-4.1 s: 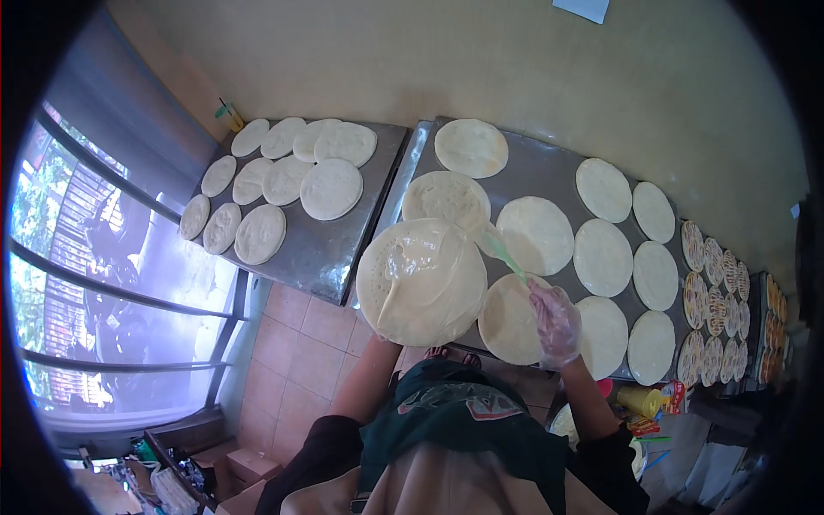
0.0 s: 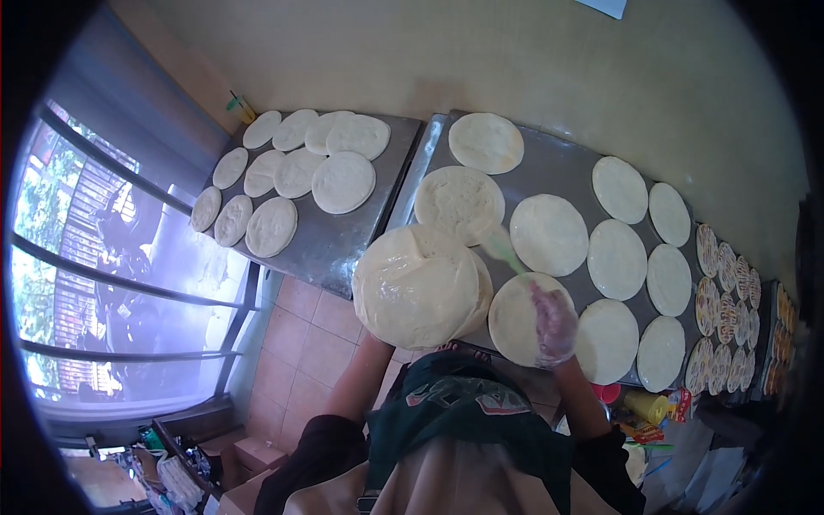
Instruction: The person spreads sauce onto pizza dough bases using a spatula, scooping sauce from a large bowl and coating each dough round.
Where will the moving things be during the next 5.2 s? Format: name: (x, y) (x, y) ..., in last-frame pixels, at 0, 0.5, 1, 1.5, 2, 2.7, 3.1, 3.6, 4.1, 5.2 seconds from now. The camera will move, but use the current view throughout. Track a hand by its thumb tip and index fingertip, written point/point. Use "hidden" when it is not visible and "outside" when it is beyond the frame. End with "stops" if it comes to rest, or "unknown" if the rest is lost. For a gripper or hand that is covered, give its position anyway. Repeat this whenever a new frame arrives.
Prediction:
light green spatula: (510, 256) (488, 259) (467, 265) (466, 264) (462, 252) (477, 257) (496, 249) (504, 246) (475, 267) (631, 301)
round pizza base: hidden hidden hidden hidden (428, 298) (420, 298) (421, 293) (416, 273) (421, 267) (559, 165)
right hand: (533, 309)/(532, 290) (514, 306)/(509, 285) (509, 311)/(494, 289) (517, 296)/(512, 278) (513, 288)/(501, 267) (521, 298)/(511, 278) (527, 293)/(520, 275) (528, 298)/(528, 288) (516, 312)/(509, 288) (621, 352)/(627, 340)

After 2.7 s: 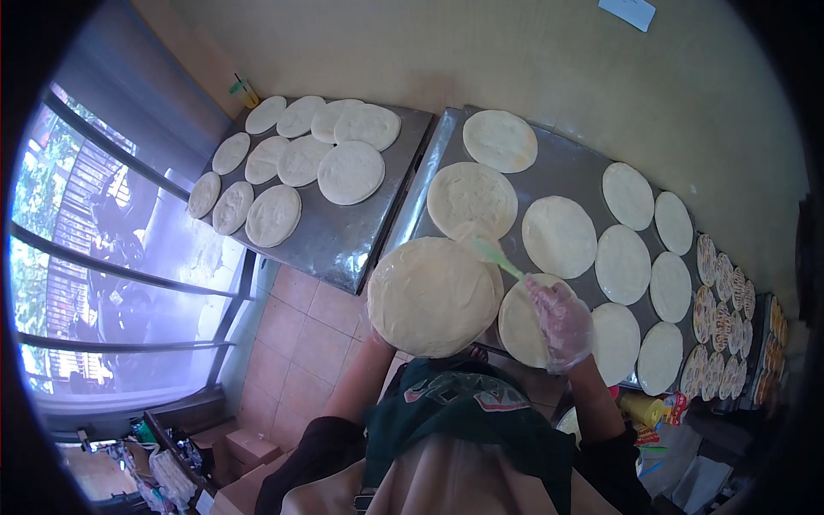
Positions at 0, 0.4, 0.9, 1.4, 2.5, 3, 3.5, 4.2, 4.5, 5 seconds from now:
light green spatula: (497, 257) (514, 250) (522, 248) (495, 268) (638, 306) (623, 290) (641, 299) (637, 365) (619, 479) (585, 482)
round pizza base: (431, 296) (434, 291) (429, 270) (433, 264) (571, 167) stops
round pizza base: (487, 300) (487, 300) (487, 300) (487, 300) (487, 300) (487, 300) (487, 300) (465, 291) (461, 299) (512, 373)
left hand: (393, 279)/(415, 264) (399, 269)/(427, 256) (410, 258)/(438, 246) (401, 252)/(436, 245) (524, 136)/(559, 150) (530, 114)/(530, 129) (406, 272)/(390, 270) (423, 282)/(409, 259) (423, 271)/(416, 260) (428, 354)/(433, 322)
right hand: (539, 300)/(531, 281) (543, 295)/(537, 277) (545, 300)/(545, 291) (534, 314)/(530, 291) (627, 356)/(633, 344) (617, 343)/(622, 330) (626, 344)/(629, 336) (615, 408)/(609, 392) (588, 492)/(590, 485) (574, 502)/(580, 494)

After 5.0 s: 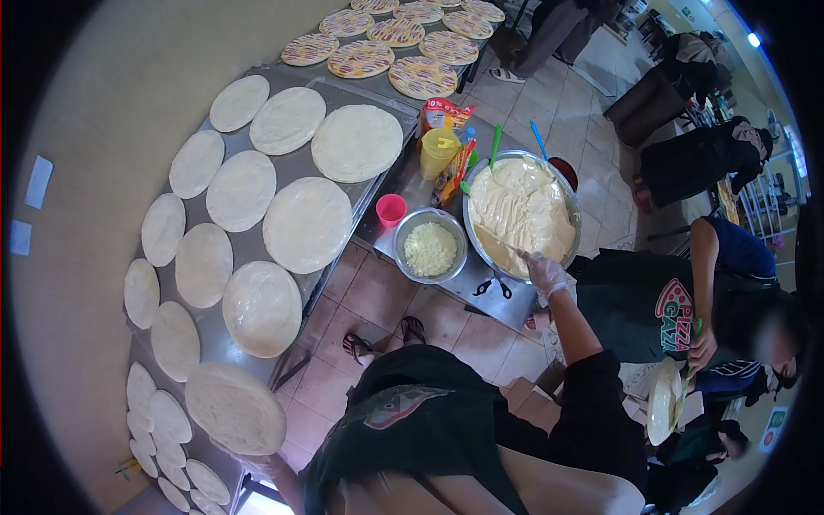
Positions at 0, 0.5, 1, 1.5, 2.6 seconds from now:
light green spatula: (506, 246) (506, 260) (501, 252) (550, 228) (275, 246)
right hand: (529, 262)/(522, 252) (516, 274)/(511, 269) (517, 267)/(506, 262) (559, 264)/(549, 251) (343, 273)/(317, 260)

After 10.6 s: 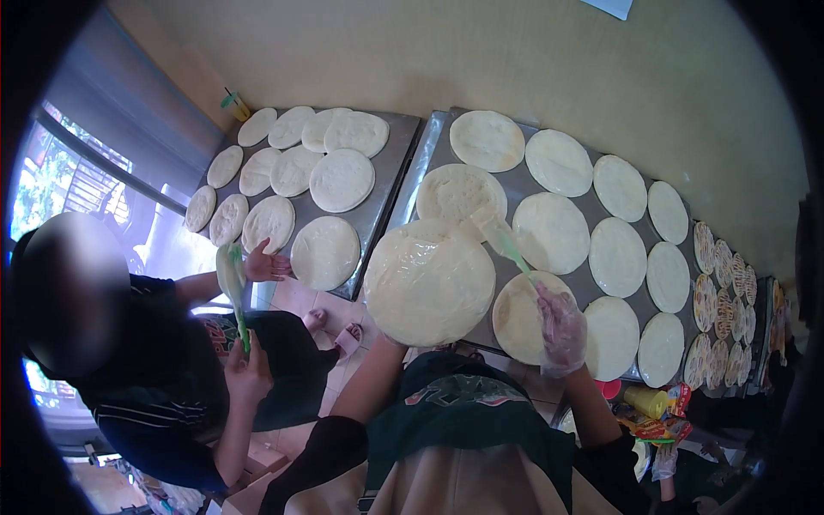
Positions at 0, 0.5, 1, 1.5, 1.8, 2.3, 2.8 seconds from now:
light green spatula: (510, 248) (472, 282) (475, 260) (471, 229) (466, 222) (428, 291) (434, 274)
right hand: (540, 304)/(538, 284) (534, 325)/(511, 302) (536, 295)/(517, 273) (530, 260)/(514, 245) (521, 247)/(505, 233) (509, 280)/(472, 268) (506, 296)/(473, 279)

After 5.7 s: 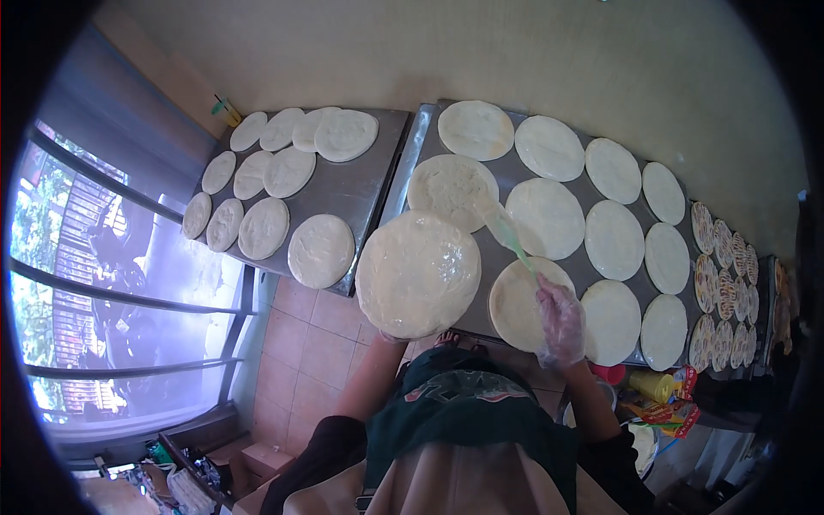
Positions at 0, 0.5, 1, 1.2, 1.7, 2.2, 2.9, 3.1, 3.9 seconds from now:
light green spatula: (510, 239) (493, 257) (512, 229) (517, 223) (540, 238) (640, 346) (611, 457) (609, 453) (598, 458)
round pizza base: (453, 192) (453, 192) (453, 192) (453, 192) (453, 192) (458, 183) (533, 229) (581, 311) (601, 388)
right hand: (541, 296)/(538, 276) (528, 309)/(527, 293) (550, 266)/(546, 252) (556, 271)/(553, 256) (563, 293)/(565, 278) (607, 390)/(607, 375) (594, 487)/(600, 480) (597, 479)/(603, 471) (585, 469)/(583, 466)

